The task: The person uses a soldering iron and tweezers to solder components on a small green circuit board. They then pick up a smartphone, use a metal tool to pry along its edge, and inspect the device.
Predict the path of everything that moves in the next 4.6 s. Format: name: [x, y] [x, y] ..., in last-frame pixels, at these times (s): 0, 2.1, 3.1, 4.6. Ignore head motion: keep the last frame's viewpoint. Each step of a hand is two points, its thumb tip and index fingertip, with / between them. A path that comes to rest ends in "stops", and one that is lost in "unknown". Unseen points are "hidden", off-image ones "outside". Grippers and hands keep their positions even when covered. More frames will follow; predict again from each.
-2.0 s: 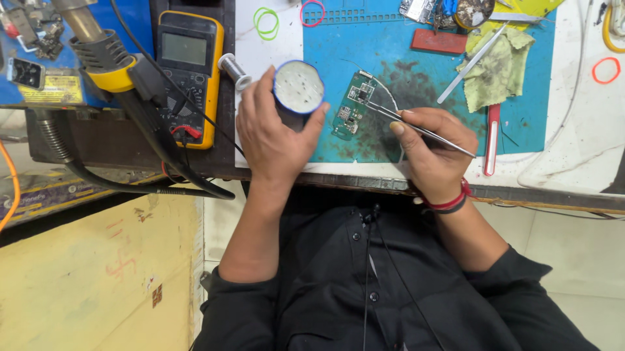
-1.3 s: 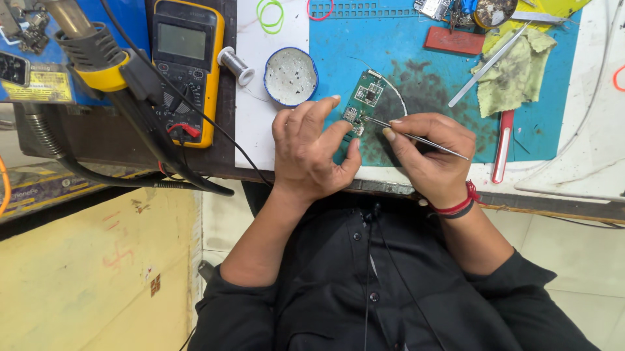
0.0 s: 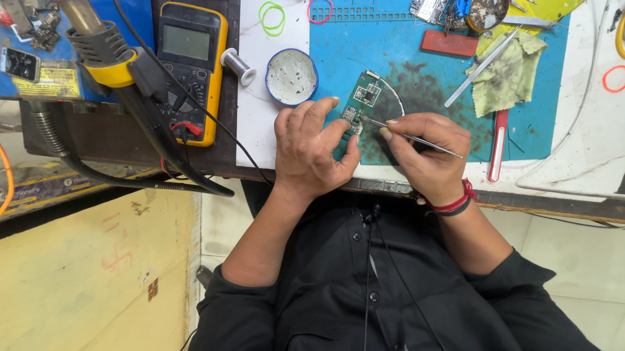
metal tweezers: [412, 137] [178, 256] [293, 131] [312, 128]
small green circuit board: [361, 104] [313, 159] [354, 104] [350, 91]
grey soldering iron: hidden outside [399, 76] [429, 158]
left hand: [355, 139]/[344, 123] [195, 250]/[178, 236] [331, 123]/[324, 111] [340, 115]/[335, 109]
right hand: [387, 132]/[393, 124] [271, 33]/[262, 19] [377, 116]/[377, 93] [399, 140]/[407, 128]

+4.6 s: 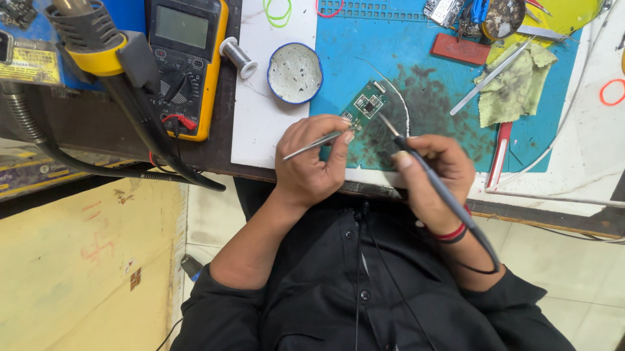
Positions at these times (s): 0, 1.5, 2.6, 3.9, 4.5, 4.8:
grey soldering iron: [433, 178] [417, 176] stops
right hand: [403, 158]/[412, 147] [378, 151]/[386, 144] stops

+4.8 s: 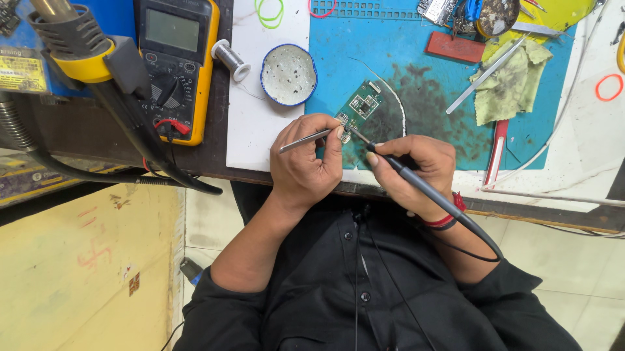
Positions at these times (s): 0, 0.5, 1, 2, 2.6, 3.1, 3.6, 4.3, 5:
grey soldering iron: [415, 180] [420, 179] [418, 178] [418, 179] [421, 164] [418, 165] stops
right hand: [375, 154]/[383, 147] [380, 151]/[387, 145] [378, 151]/[386, 145] [379, 151]/[388, 142] [373, 137]/[381, 134] stops

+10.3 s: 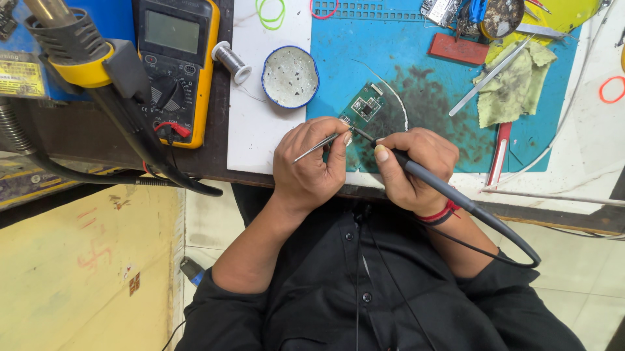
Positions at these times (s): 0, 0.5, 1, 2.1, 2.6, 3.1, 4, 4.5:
metal tweezers: [320, 144] [320, 144] [320, 144] [303, 145] [299, 154] [297, 152] [309, 141] [309, 142]
small green circuit board: [360, 114] [360, 114] [359, 114] [357, 114] [352, 135] [358, 138] stops
grey soldering iron: [425, 175] [422, 174] [421, 174] [411, 172] [377, 167] [383, 168] [424, 185] [423, 185]
left hand: [346, 132]/[340, 127] [345, 131]/[339, 128] [345, 132]/[340, 127] [338, 130]/[332, 124] [335, 139]/[328, 134] [334, 137]/[327, 131] [339, 135]/[334, 134] [339, 136]/[335, 134]
right hand: [379, 145]/[385, 143] [376, 146]/[383, 143] [374, 146]/[382, 143] [382, 137]/[382, 124] [367, 145]/[365, 121] [365, 150]/[377, 122] [375, 158]/[384, 159] [375, 159]/[383, 160]

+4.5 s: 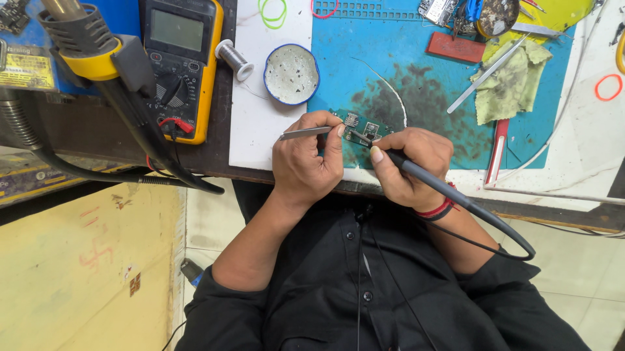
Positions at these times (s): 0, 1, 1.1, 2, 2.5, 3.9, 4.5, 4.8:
metal tweezers: [311, 132] [310, 133] [310, 133] [310, 133] [310, 133] [320, 143] [327, 147] [351, 142]
small green circuit board: [360, 128] [360, 127] [360, 127] [360, 127] [359, 127] [375, 144] [411, 157] [411, 157]
grey soldering iron: [421, 173] [418, 175] [418, 175] [420, 174] [417, 174] [477, 159] [487, 164] [500, 163]
left hand: [340, 125]/[335, 123] [341, 125]/[334, 123] [340, 125]/[335, 123] [340, 125]/[335, 123] [339, 126]/[334, 124] [351, 136]/[342, 127] [358, 139]/[349, 131] [386, 137]/[381, 124]
right hand: [375, 148]/[382, 148] [372, 150]/[380, 148] [372, 151]/[380, 148] [374, 150]/[382, 149] [373, 149]/[381, 148] [448, 123]/[454, 117] [453, 130]/[454, 128] [469, 125]/[473, 120]

